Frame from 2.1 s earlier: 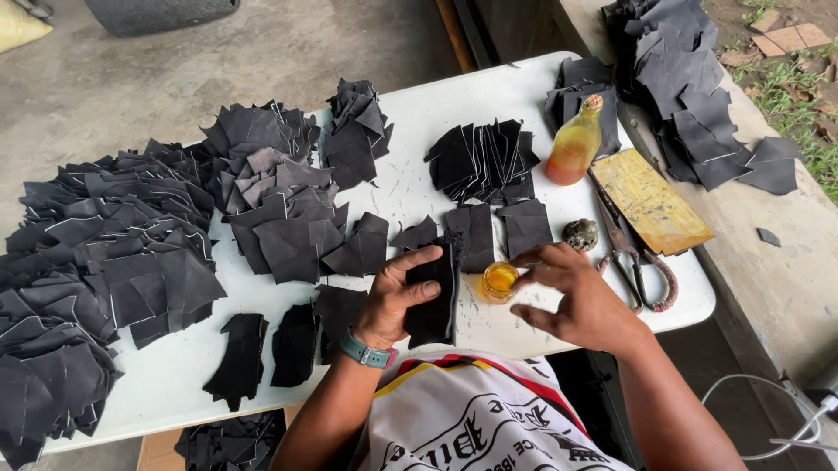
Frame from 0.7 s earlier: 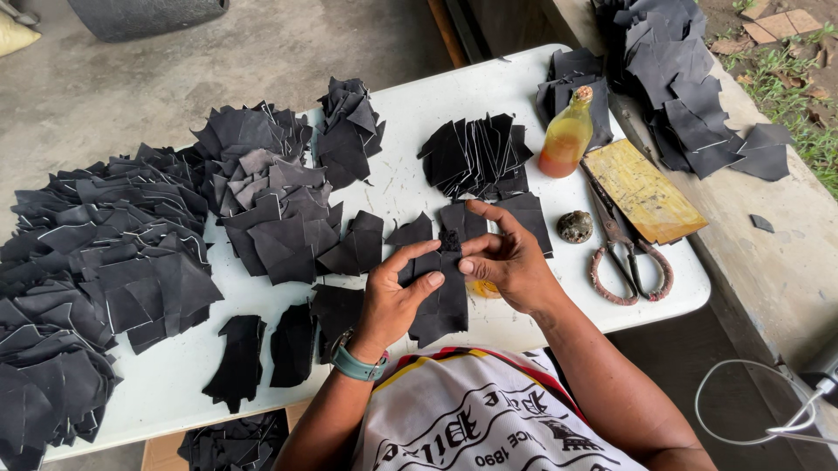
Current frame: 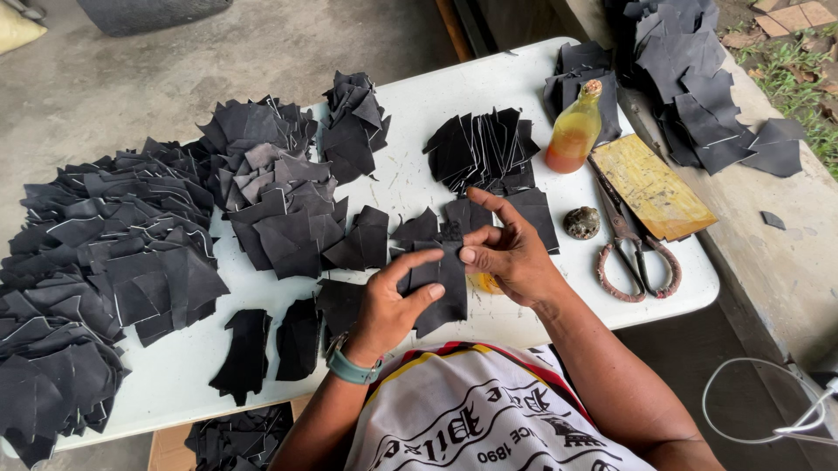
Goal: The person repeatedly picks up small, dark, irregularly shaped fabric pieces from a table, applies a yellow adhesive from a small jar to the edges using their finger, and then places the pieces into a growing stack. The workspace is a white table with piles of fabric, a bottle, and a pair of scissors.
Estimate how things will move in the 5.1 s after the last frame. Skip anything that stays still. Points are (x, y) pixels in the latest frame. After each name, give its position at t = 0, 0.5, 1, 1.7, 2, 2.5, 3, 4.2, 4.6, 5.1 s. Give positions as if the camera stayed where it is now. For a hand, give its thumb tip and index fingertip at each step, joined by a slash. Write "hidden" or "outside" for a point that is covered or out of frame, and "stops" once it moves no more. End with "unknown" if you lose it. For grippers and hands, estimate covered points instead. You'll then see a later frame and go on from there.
bundle of black fabric pieces: (437, 284) (423, 280) (423, 290) (410, 281) (405, 277) (399, 277) (399, 279) (409, 275) (406, 275) (400, 274)
left hand: (441, 290)/(441, 255) (425, 281)/(423, 241) (421, 289)/(422, 247) (402, 283)/(396, 238) (388, 264)/(398, 231) (386, 267)/(397, 231) (388, 267)/(398, 234) (396, 268)/(413, 235) (395, 270)/(411, 233) (392, 274)/(410, 233)
right hand: (467, 255)/(473, 196) (456, 297)/(469, 208) (463, 291)/(447, 239) (472, 291)/(477, 243) (460, 271)/(470, 229) (512, 294)/(504, 274) (499, 292)/(497, 269) (464, 281)/(445, 240) (469, 277)/(447, 240) (459, 275)/(446, 237)

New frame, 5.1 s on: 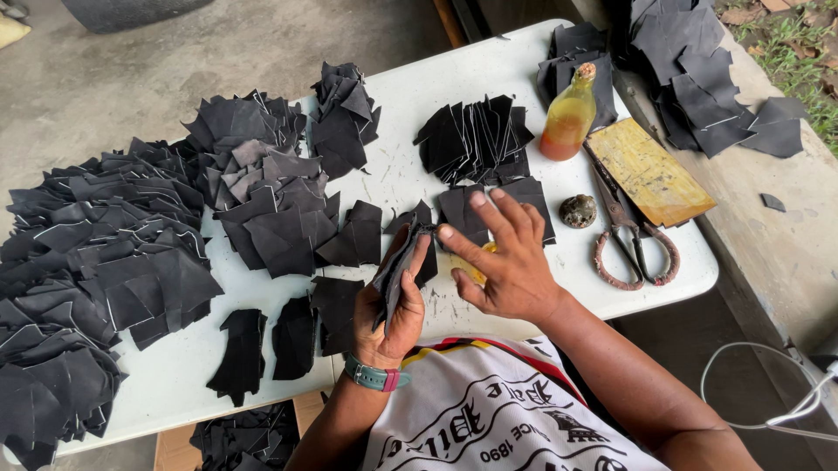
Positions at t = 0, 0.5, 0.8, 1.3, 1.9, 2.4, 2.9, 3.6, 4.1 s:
left hand: (389, 271)/(406, 229) (385, 277)/(402, 230) (388, 270)/(405, 232) (392, 271)/(408, 233) (379, 272)/(402, 235) (377, 280)/(402, 234) (376, 274)/(403, 236) (386, 278)/(405, 234) (403, 284)/(394, 240)
right hand: (457, 271)/(443, 233) (480, 268)/(472, 240) (504, 285)/(498, 266) (482, 286)/(472, 241) (464, 279)/(448, 232) (455, 274)/(437, 233) (457, 282)/(441, 233) (455, 285)/(437, 233) (496, 290)/(491, 259)

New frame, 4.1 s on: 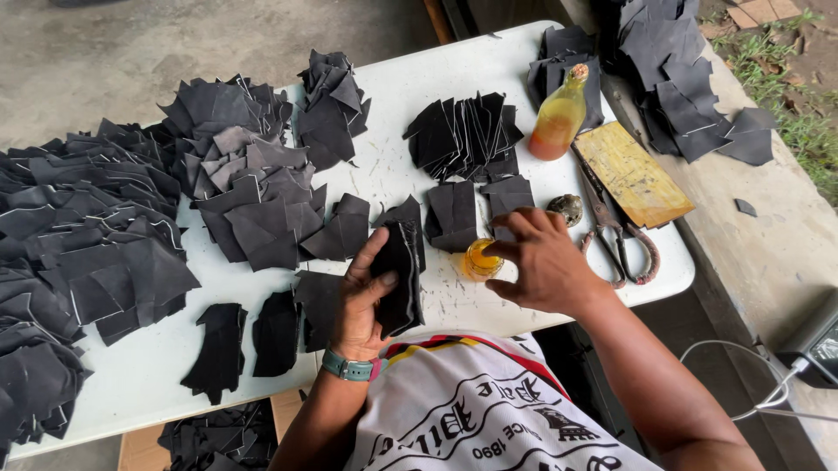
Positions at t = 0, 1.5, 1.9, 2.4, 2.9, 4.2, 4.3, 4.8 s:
bundle of black fabric pieces: (398, 277) (422, 283) (418, 285) (421, 281) (415, 267) (405, 262) stops
left hand: (395, 278)/(386, 232) (420, 278)/(417, 238) (416, 278)/(411, 241) (418, 275)/(408, 240) (408, 266)/(395, 240) (408, 284)/(396, 250) (407, 283)/(396, 252) (418, 280)/(410, 248)
right hand: (489, 284)/(484, 252) (494, 328)/(465, 296) (481, 317)/(452, 272) (475, 318)/(446, 270) (462, 311)/(470, 250) (501, 284)/(489, 255) (504, 280)/(497, 260) (479, 319)/(466, 263)

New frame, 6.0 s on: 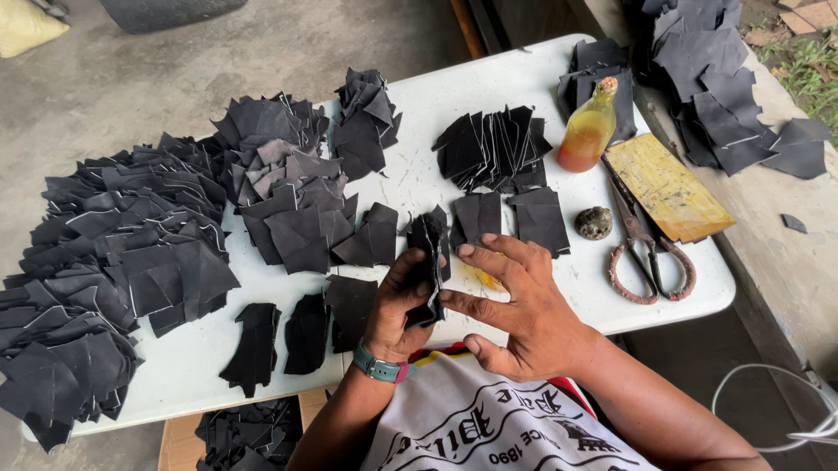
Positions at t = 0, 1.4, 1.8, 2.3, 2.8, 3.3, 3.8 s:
right hand: (467, 340)/(446, 297) (507, 292)/(499, 263) (503, 303)/(497, 269) (503, 333)/(473, 285) (491, 335)/(460, 295) (483, 326)/(457, 275) (494, 350)/(470, 318)

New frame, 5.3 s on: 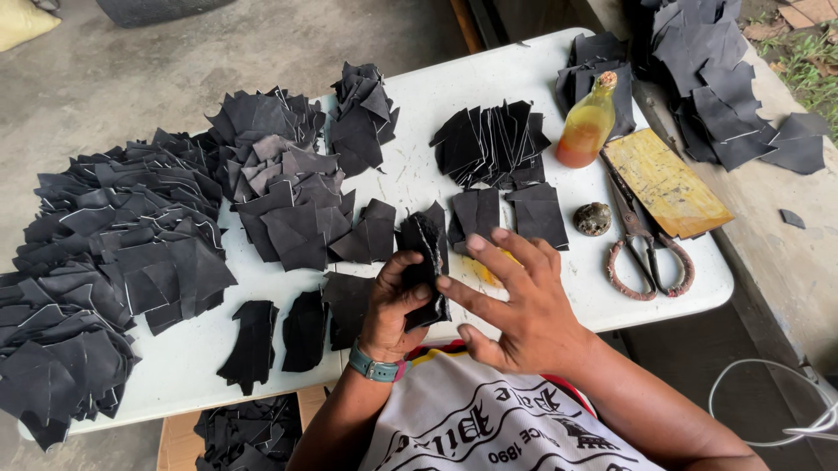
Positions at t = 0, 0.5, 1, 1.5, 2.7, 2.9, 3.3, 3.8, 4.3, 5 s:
bundle of black fabric pieces: (424, 270) (425, 278) (347, 260) (378, 232) (396, 158) stops
left hand: (424, 291)/(418, 259) (426, 301)/(427, 255) (345, 272)/(343, 234) (382, 242)/(390, 212) (401, 165)/(388, 141) (430, 155)/(416, 134) (464, 143)/(455, 137) (452, 137)/(458, 123) (481, 152)/(463, 132) (441, 129)/(439, 124)
right hand: (462, 321)/(445, 276) (471, 305)/(456, 252) (536, 227)/(532, 163) (457, 147)/(417, 133) (483, 109)/(485, 58) (518, 165)/(534, 108) (540, 176)/(561, 130) (548, 173)/(566, 132) (542, 176)/(558, 138) (551, 180)/(561, 140)

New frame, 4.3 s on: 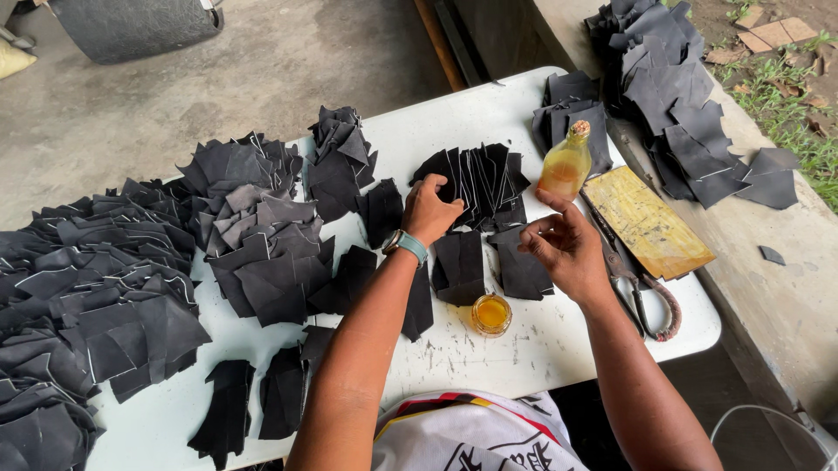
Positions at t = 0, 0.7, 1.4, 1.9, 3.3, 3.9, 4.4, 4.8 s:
bundle of black fabric pieces: (435, 174) (420, 172) (435, 174) (423, 185) (428, 380) (403, 323) (426, 342) (427, 340)
left hand: (461, 202)/(443, 180) (419, 180)/(417, 173) (448, 200)/(440, 192) (420, 198)/(417, 193) (414, 376)/(423, 372) (396, 316)/(398, 292) (418, 327)/(427, 301) (419, 327)/(428, 302)
right hand: (524, 237)/(538, 196) (533, 240)/(542, 198) (533, 241)/(542, 201) (501, 213)/(539, 166) (481, 353)/(487, 318) (510, 363)/(498, 333) (495, 362)/(454, 308) (479, 361)/(449, 321)

